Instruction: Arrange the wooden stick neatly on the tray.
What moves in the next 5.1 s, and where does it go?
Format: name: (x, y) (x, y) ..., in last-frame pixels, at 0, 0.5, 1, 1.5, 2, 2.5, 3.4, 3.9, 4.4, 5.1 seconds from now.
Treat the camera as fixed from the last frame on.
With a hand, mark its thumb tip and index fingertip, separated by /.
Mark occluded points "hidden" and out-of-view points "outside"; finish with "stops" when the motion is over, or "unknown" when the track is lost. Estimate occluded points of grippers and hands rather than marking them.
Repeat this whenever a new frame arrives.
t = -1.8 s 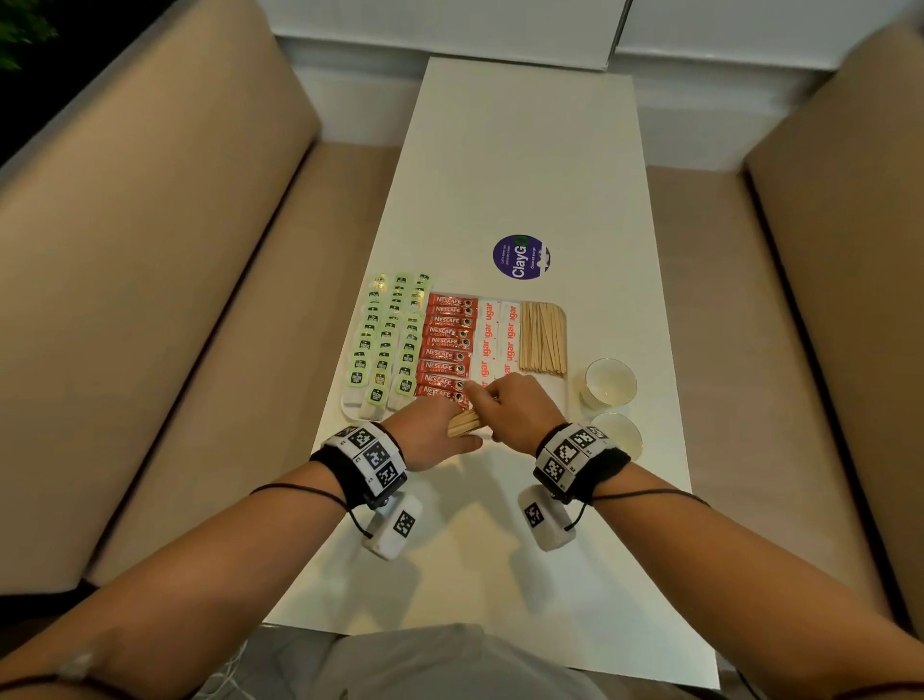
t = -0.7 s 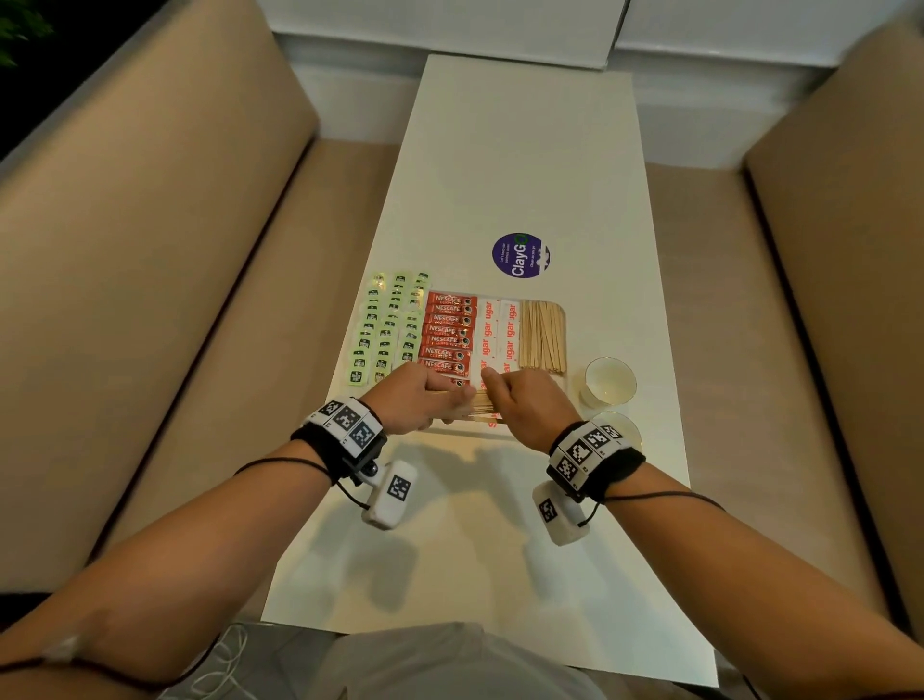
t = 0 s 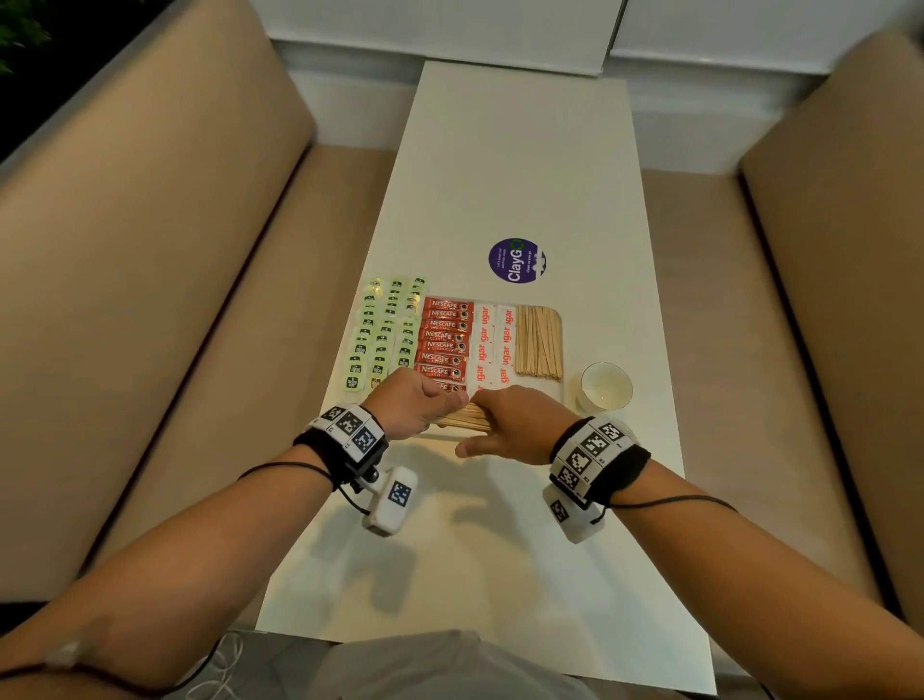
bundle of wooden stir sticks: (466, 417) (460, 411) (473, 418) (476, 411) (481, 399) (476, 398) (510, 426) (532, 382) (524, 391) (524, 397)
left hand: (466, 395)/(437, 423) (458, 356)/(456, 392) (475, 376)/(455, 411) (449, 376)/(437, 405) (458, 373)/(437, 401) (456, 366)/(445, 396) (524, 385)/(510, 388) (529, 345)/(519, 341) (507, 392)/(510, 375) (513, 395)/(512, 373)
right hand: (454, 438)/(465, 413) (450, 424)/(461, 420) (447, 423)/(466, 431) (472, 425)/(488, 429) (471, 396)/(479, 403) (488, 372)/(497, 418) (490, 411)/(509, 433) (521, 387)/(533, 401) (517, 385)/(529, 398) (528, 385)/(538, 395)

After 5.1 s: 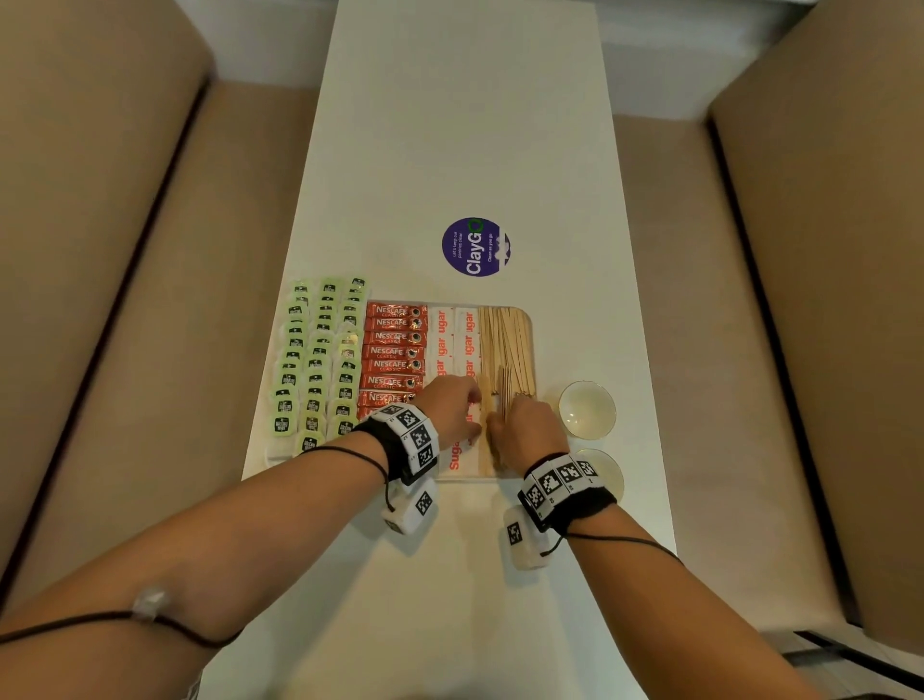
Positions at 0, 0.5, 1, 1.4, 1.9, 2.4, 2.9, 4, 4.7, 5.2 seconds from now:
left hand: (480, 423)/(477, 393) (484, 433)/(479, 404) (489, 435)/(488, 406) (491, 433)/(486, 413) (494, 427)/(491, 403) (495, 436)/(491, 397) (495, 434)/(490, 386) (483, 403)/(471, 371) (480, 397)/(468, 361) (376, 416)/(356, 397)
right hand: (497, 411)/(509, 422) (523, 418)/(519, 425) (538, 421)/(528, 424) (547, 422)/(534, 423) (544, 440)/(533, 441) (538, 442)/(527, 444) (536, 449)/(524, 448) (499, 429)/(507, 386) (495, 430)/(508, 391) (492, 454)/(519, 414)

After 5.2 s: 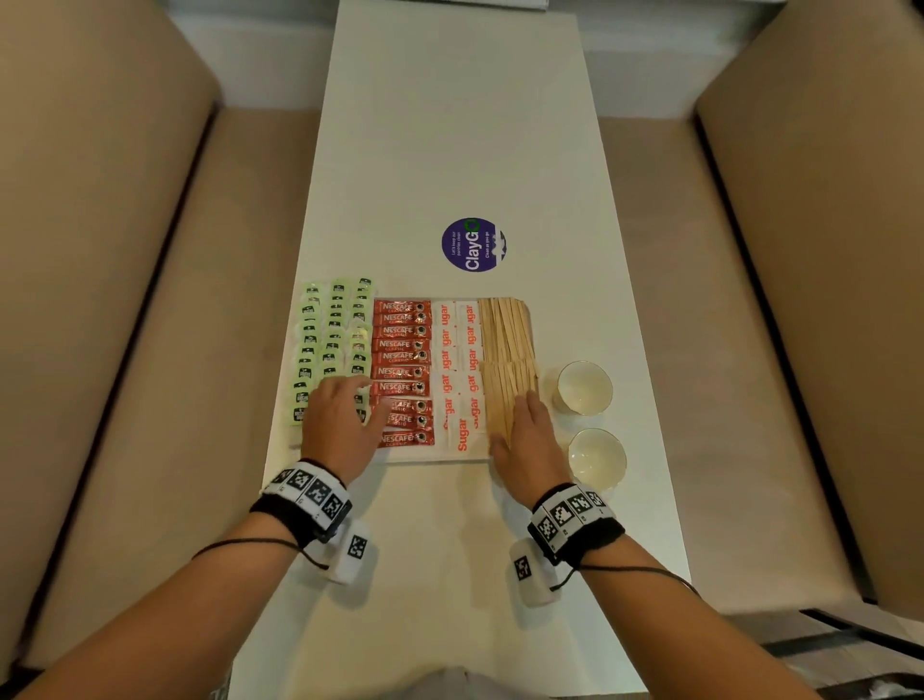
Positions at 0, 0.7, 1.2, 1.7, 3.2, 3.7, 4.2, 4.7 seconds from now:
bundle of wooden stir sticks: (507, 404) (507, 404) (497, 421) (501, 428) (497, 278) (491, 274) (490, 294) (491, 304)
white tray of sachets and stirrers: (416, 377) (412, 379) (401, 395) (398, 403) (387, 257) (399, 256) (405, 277) (404, 277)
left hand: (387, 401)/(368, 385) (327, 421)/(299, 412) (306, 417)/(297, 426) (288, 429)/(294, 436) (295, 303)/(280, 290) (332, 288)/(300, 285) (334, 312)/(306, 300) (322, 342)/(309, 313)
right hand: (497, 433)/(521, 395) (494, 445)/(525, 420) (486, 451)/(518, 428) (477, 444)/(511, 419) (474, 296)/(512, 275) (467, 285)/(507, 273) (475, 299)/(512, 298) (483, 350)/(510, 335)

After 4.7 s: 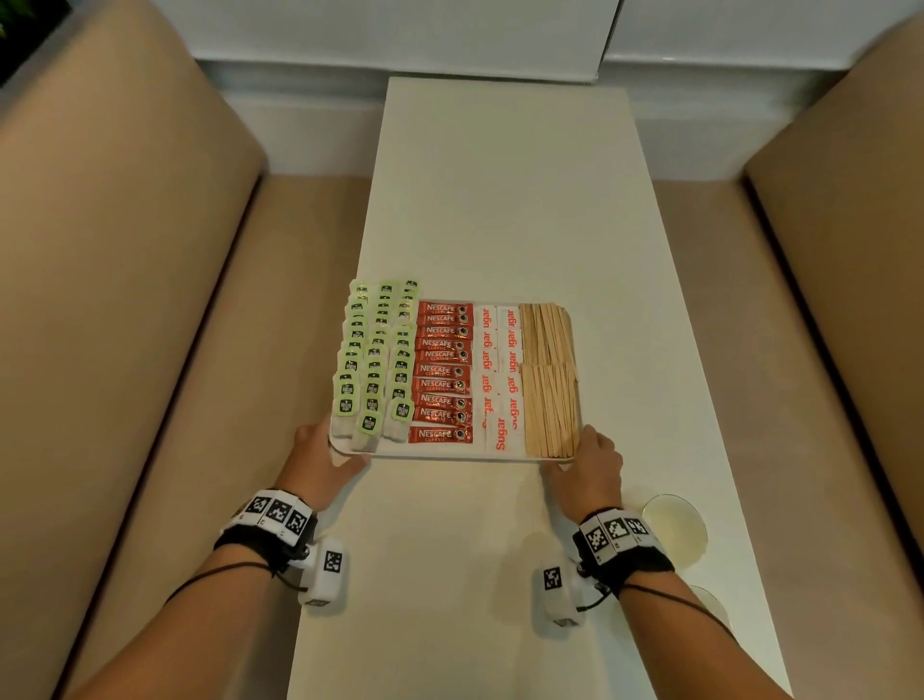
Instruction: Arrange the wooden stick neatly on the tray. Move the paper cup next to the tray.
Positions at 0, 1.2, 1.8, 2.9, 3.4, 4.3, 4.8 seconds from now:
bundle of wooden stir sticks: (552, 410) (549, 396) (559, 392) stops
white paper cup: (709, 605) (709, 605) (709, 605) (709, 605) (691, 635) (585, 538) (556, 481)
white paper cup: (673, 530) (673, 530) (673, 530) (673, 530) (673, 530) (655, 531) (614, 470)
left hand: (368, 456)/(354, 419) (361, 430)/(342, 404) (354, 435)/(320, 426) (604, 598)/(592, 571) (675, 694)/(643, 588) (618, 577)/(570, 505) (588, 514)/(539, 451)
right hand: (545, 464)/(573, 445) (560, 445)/(571, 427) (558, 427)/(593, 410) (707, 564)/(720, 569) (717, 620)/(715, 625) (650, 578)/(647, 489) (608, 507)/(609, 430)

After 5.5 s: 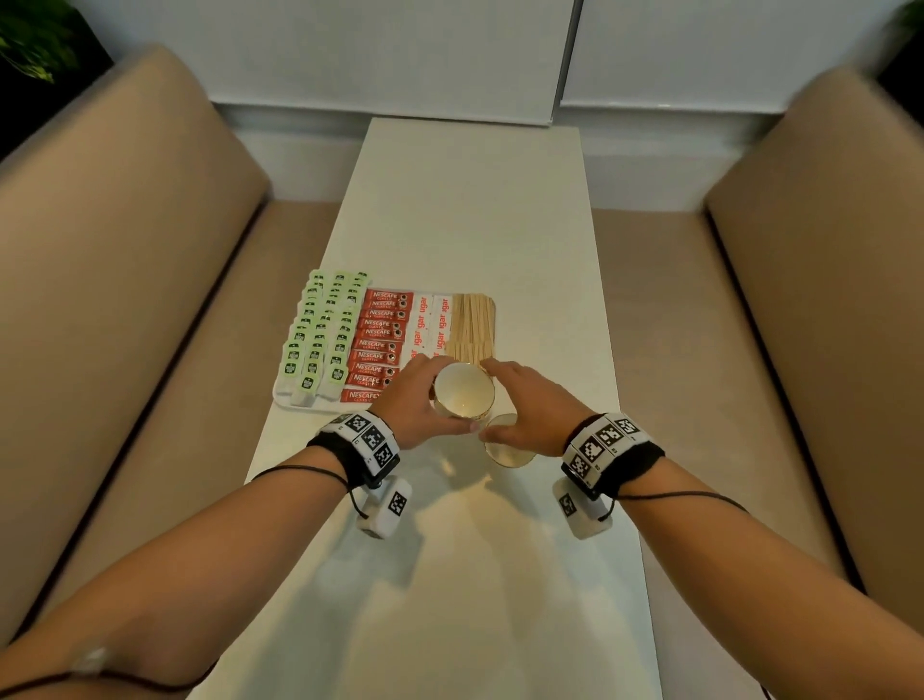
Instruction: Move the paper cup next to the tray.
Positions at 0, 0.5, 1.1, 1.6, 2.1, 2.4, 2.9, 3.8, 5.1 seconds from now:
white paper cup: (463, 391) (521, 323) (523, 330) (526, 307) stops
white paper cup: (505, 443) (505, 443) (505, 443) (505, 443) (505, 443) (505, 443) (520, 383) (526, 352) (527, 349)
left hand: (477, 427)/(459, 364) (506, 346)/(511, 308) (512, 346)/(521, 321) (515, 321)/(512, 287) (483, 377)/(488, 340) (482, 461)/(487, 403) (514, 409)/(511, 363) (516, 368)/(523, 337) (521, 362)/(513, 328)
right hand: (479, 429)/(484, 360) (529, 349)/(533, 305) (529, 351)/(538, 314) (541, 326)/(544, 293) (520, 371)/(521, 339) (521, 465)/(524, 407) (533, 408)/(537, 360) (528, 373)/(534, 342) (528, 370)/(551, 332)

